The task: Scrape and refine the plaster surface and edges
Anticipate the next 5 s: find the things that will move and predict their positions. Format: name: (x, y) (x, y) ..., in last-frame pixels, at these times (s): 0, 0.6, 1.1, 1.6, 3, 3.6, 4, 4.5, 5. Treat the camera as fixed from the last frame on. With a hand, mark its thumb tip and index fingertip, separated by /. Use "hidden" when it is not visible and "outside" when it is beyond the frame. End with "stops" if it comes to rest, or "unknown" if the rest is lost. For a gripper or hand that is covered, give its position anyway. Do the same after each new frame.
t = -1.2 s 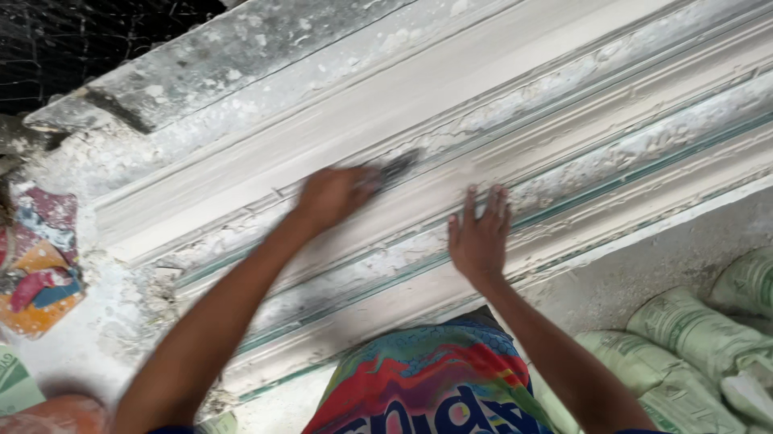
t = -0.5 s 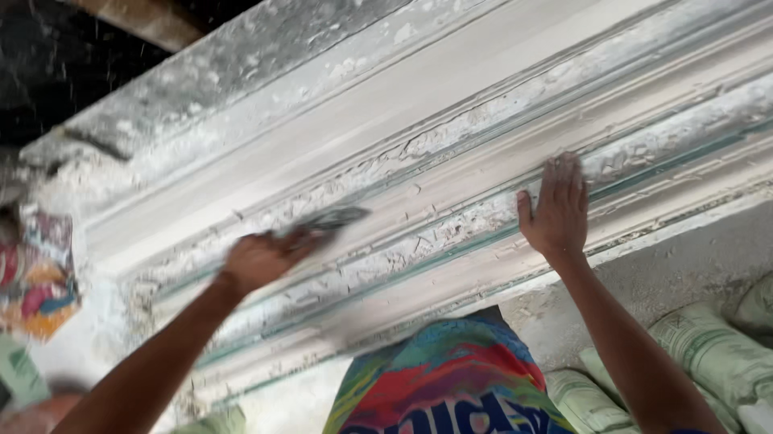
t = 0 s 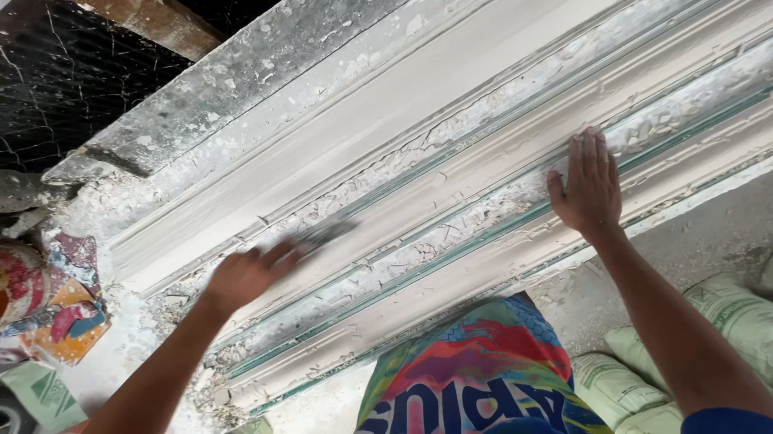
small metal scraper: (324, 235) (555, 104) (409, 166) (582, 85) outside outside outside outside outside
left hand: (275, 268)/(302, 254) (521, 125)/(539, 122) (389, 192)/(387, 177) (557, 102)/(570, 85) outside outside outside outside outside
right hand: (550, 176)/(574, 137) (554, 173)/(576, 136) (548, 174)/(576, 134) (652, 122)/(668, 77) outside outside outside outside outside

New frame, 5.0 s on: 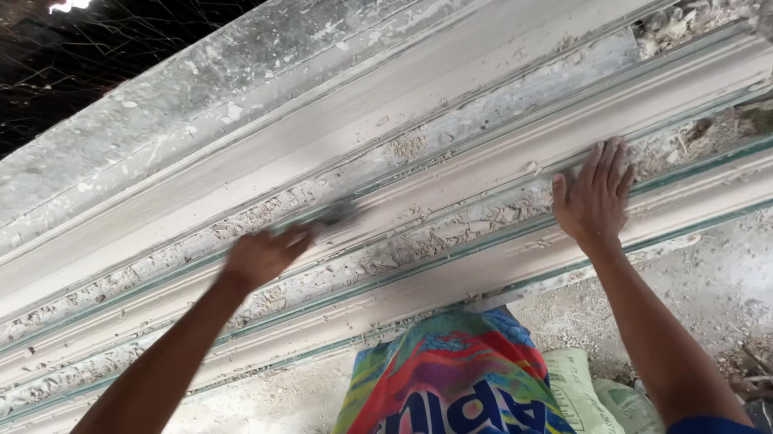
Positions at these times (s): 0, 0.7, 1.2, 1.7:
small metal scraper: (336, 218) (322, 206) (506, 127) (465, 161)
left hand: (292, 254)/(318, 226) (298, 229)/(305, 213) (482, 149)/(486, 141) (404, 191)/(445, 175)
right hand: (557, 173)/(601, 143) (549, 183)/(593, 148) (569, 180)/(603, 143) (677, 137)/(714, 97)

